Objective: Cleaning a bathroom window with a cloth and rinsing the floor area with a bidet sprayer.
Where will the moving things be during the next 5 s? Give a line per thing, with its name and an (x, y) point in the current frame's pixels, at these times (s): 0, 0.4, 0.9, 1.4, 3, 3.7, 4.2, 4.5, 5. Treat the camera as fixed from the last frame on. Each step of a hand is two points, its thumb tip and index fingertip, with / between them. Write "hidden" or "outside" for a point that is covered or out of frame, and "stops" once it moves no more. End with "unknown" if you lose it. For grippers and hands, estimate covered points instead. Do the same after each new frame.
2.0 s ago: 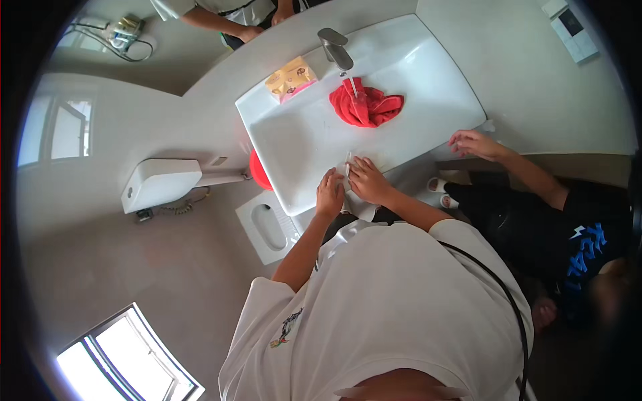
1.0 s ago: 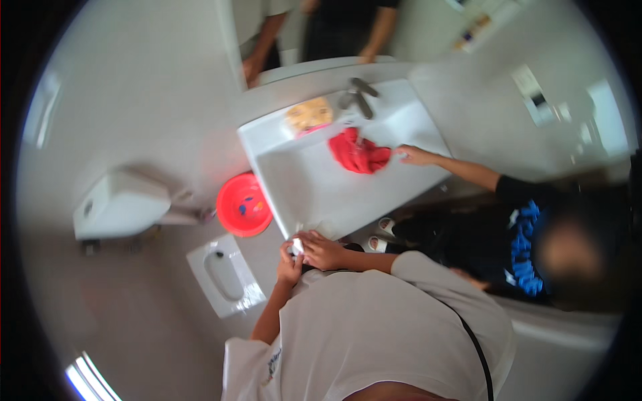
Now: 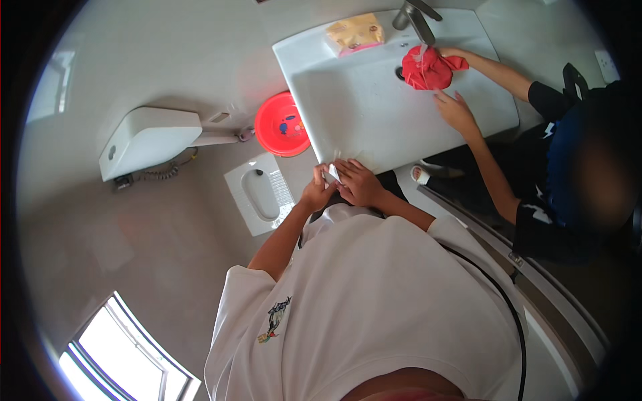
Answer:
small white wipe: (333, 172) (320, 153) (316, 188) (347, 177) (362, 179) (357, 183) (353, 186) (351, 189) (348, 151)
left hand: (338, 186)/(327, 171) (323, 180)/(313, 174) (312, 226)/(311, 224) (304, 200)/(302, 198) (325, 214)/(323, 210) (261, 194)/(258, 192) (307, 155)/(313, 148) (356, 193)/(365, 177) (346, 154)/(344, 148)
right hand: (342, 185)/(338, 170) (324, 166)/(321, 147) (326, 193)/(313, 178) (360, 188)/(347, 179) (359, 191)/(359, 180) (337, 190)/(337, 177) (378, 191)/(382, 183) (361, 193)/(362, 187) (357, 156)/(363, 155)

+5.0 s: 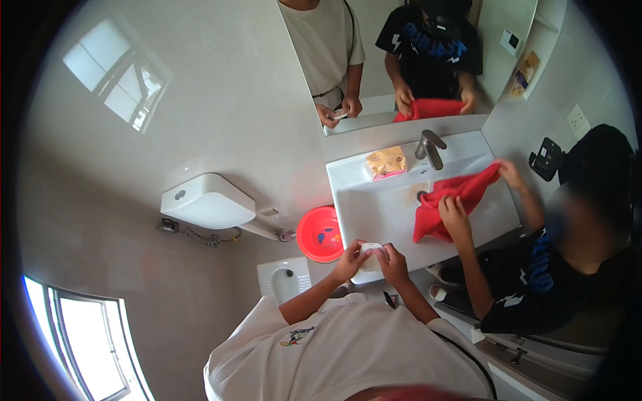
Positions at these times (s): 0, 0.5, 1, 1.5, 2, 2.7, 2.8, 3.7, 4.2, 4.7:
small white wipe: (371, 250) (369, 260) (356, 264) hidden hidden (356, 276) (351, 274) (318, 264) (220, 347) (120, 323)
left hand: (369, 252)/(368, 248) (346, 257)/(342, 255) (331, 289)/(330, 286) (304, 282)/(304, 281) (314, 283)/(313, 282) (295, 279)/(294, 279) (287, 288)/(286, 287) (287, 350)/(289, 347) (271, 388)/(271, 386) (267, 385)/(267, 383)
right hand: (377, 252)/(382, 253) (367, 260)/(374, 258) (348, 283)/(358, 261) (376, 287)/(372, 267) (350, 276)/(357, 260) (358, 287)/(355, 269) (363, 294)/(358, 277) (314, 258)/(312, 260) (213, 340)/(214, 343) (125, 328)/(121, 325)

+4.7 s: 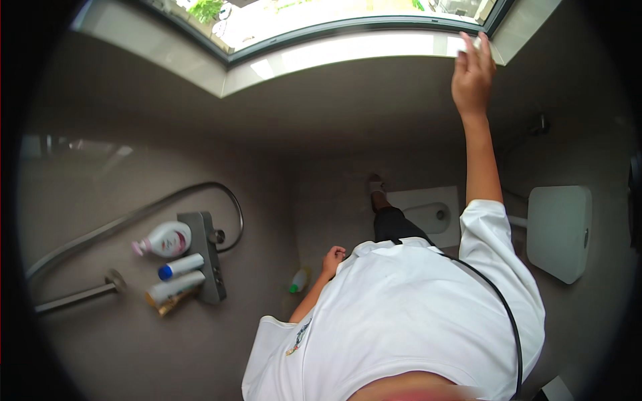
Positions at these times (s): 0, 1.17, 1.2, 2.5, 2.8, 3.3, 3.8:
small white wipe: (471, 45) (373, 45) (345, 48) (478, 56) (492, 55) (465, 50) (236, 76)
left hand: (341, 251)/(343, 249) (316, 158)/(318, 159) (313, 158)/(315, 159) (320, 169)/(322, 173) (317, 167)/(319, 170) (315, 174)/(318, 178) (316, 167)/(321, 166)
right hand: (461, 56)/(465, 42) (378, 54)/(377, 43) (348, 60)/(346, 46) (480, 58)/(483, 53) (494, 56)/(497, 54) (468, 56)/(467, 48) (250, 82)/(237, 76)

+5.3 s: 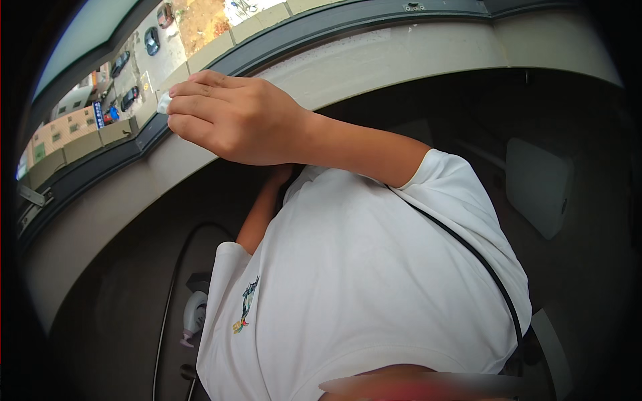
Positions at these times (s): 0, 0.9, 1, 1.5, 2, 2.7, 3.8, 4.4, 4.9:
small white wipe: (164, 103) (461, 11) (451, 11) (338, 22) (175, 118) (200, 84) (333, 20) (236, 56) (144, 136)
left hand: (296, 157)/(298, 152) (301, 151)/(303, 151) (298, 154)/(300, 154) (287, 160)/(289, 159) (281, 166)/(285, 163) (280, 170)/(282, 169) (288, 167)/(291, 166) (301, 153)/(305, 153) (286, 172)/(289, 171)
right hand: (200, 121)/(194, 116) (477, 16)/(471, 5) (464, 16)/(460, 7) (349, 24)/(337, 14) (194, 112)/(183, 110) (211, 71)/(208, 71) (351, 20)/(349, 14) (249, 48)/(243, 41) (149, 133)/(151, 128)

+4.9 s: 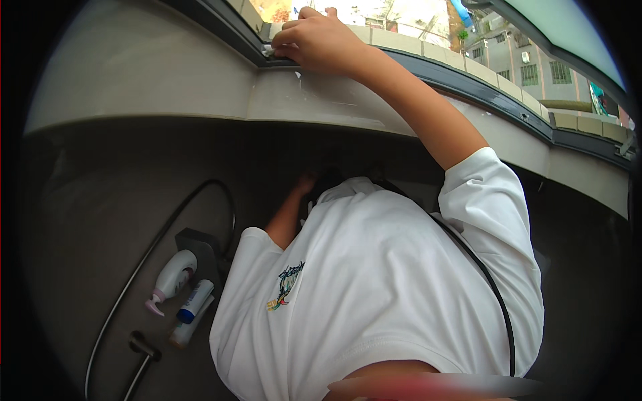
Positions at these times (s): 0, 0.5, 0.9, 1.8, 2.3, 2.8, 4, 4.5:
small white wipe: (269, 50) (432, 87) (480, 189) (443, 24) (470, 54) (526, 184) (532, 298) (525, 309)
left hand: (314, 176)/(315, 177) (317, 141)/(324, 140) (446, 173)/(446, 183) (461, 33)/(441, 23) (479, 66)/(471, 49) (535, 180)/(528, 178) (528, 303)/(533, 298) (522, 312)/(527, 306)
right hand: (280, 51)/(281, 49) (433, 97)/(440, 90) (466, 196)/(473, 192) (380, 274)/(379, 273) (432, 247)/(429, 245) (423, 241)/(421, 240) (394, 308)/(390, 305) (407, 315)/(402, 312)

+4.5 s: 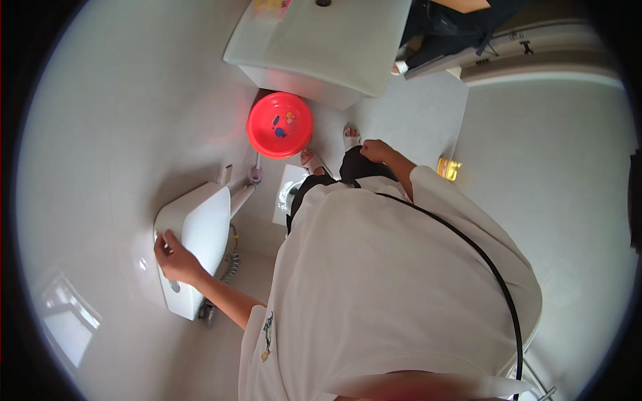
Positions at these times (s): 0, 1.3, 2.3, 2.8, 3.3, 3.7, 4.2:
small white wipe: (164, 244) (274, 66) (332, 76) (378, 62) (382, 62) (387, 46) (424, 91)
left hand: (166, 237)/(160, 242) (282, 66)/(277, 62) (339, 76)/(333, 76) (387, 60)/(380, 61) (388, 57)/(381, 59) (395, 44)/(385, 45) (426, 92)/(419, 84)
right hand: (360, 150)/(363, 150) (401, 135)/(400, 140) (401, 104)/(403, 107) (450, 109)/(448, 113) (432, 94)/(429, 97) (438, 92)/(435, 96) (425, 92)/(420, 94)

